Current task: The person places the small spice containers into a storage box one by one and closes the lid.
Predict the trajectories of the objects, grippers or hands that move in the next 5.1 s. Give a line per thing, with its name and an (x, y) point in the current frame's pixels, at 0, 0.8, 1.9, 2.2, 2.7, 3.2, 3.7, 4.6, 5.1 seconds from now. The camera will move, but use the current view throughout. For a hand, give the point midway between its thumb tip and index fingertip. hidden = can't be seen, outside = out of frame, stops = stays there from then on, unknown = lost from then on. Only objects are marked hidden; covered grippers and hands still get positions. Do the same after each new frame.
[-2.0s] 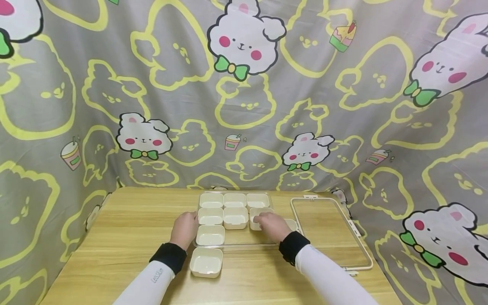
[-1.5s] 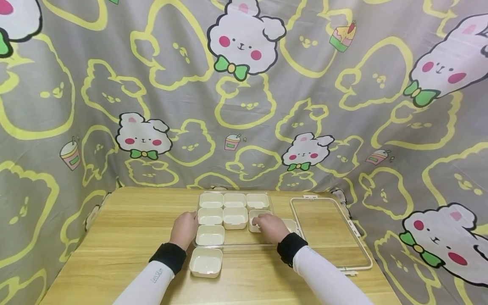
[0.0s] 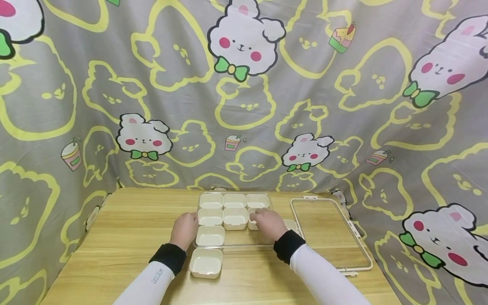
small cream spice container: (207, 263) (205, 263) (206, 262) (206, 262) (206, 264) (208, 259) (229, 235) (240, 231) (238, 233)
right hand: (255, 224) (214, 264) (202, 278) (202, 279) (203, 282) (207, 277) (226, 248) (238, 240) (236, 242)

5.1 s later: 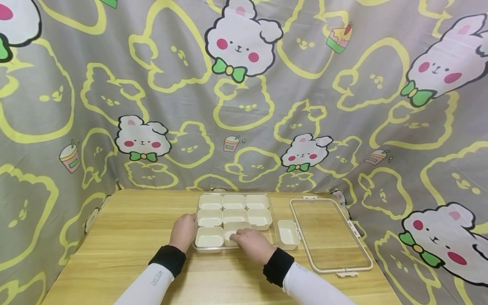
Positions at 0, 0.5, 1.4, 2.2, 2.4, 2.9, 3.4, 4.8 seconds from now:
small cream spice container: (288, 235) (288, 235) (288, 235) (288, 235) (288, 235) (287, 233) (289, 237) (286, 256)
right hand: (235, 243) (234, 244) (235, 242) (265, 233) (275, 234) (289, 246) (290, 250) (271, 259)

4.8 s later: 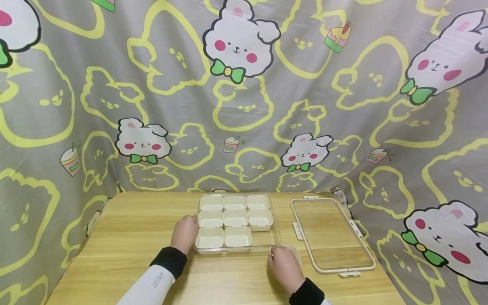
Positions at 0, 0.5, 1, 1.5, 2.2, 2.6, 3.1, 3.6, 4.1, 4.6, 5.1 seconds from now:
small cream spice container: (287, 257) (283, 259) (283, 259) (284, 260) (283, 261) (286, 259) (284, 239) (275, 229) (265, 231) (265, 234) (264, 236)
right hand: (272, 260) (276, 254) (280, 272) (282, 274) (283, 274) (285, 272) (282, 251) (271, 237) (262, 240) (260, 244) (258, 246)

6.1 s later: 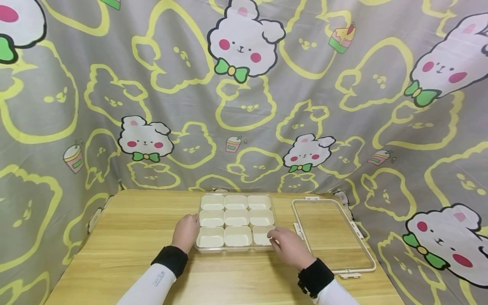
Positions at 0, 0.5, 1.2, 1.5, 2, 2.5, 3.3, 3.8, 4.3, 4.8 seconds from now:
clear box lid with white handle: (332, 235) (332, 235) (332, 235) (331, 235) (331, 235) (330, 234) (330, 235) (327, 236) (322, 237) (318, 238)
right hand: (270, 242) (288, 243) (309, 247) (311, 250) (312, 252) (312, 251) (313, 250) (314, 248) (310, 246) (308, 244)

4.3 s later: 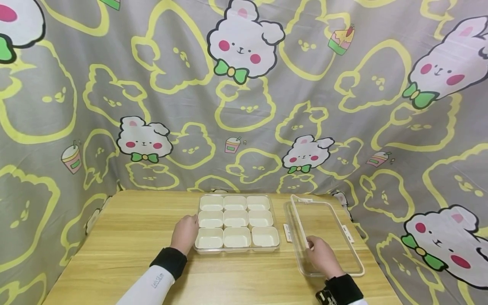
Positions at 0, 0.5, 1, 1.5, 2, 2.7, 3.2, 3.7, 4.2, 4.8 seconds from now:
right hand: (309, 247) (307, 245) (316, 242) (329, 240) (342, 240) (351, 244) (352, 245) (355, 245) (356, 259) (352, 266)

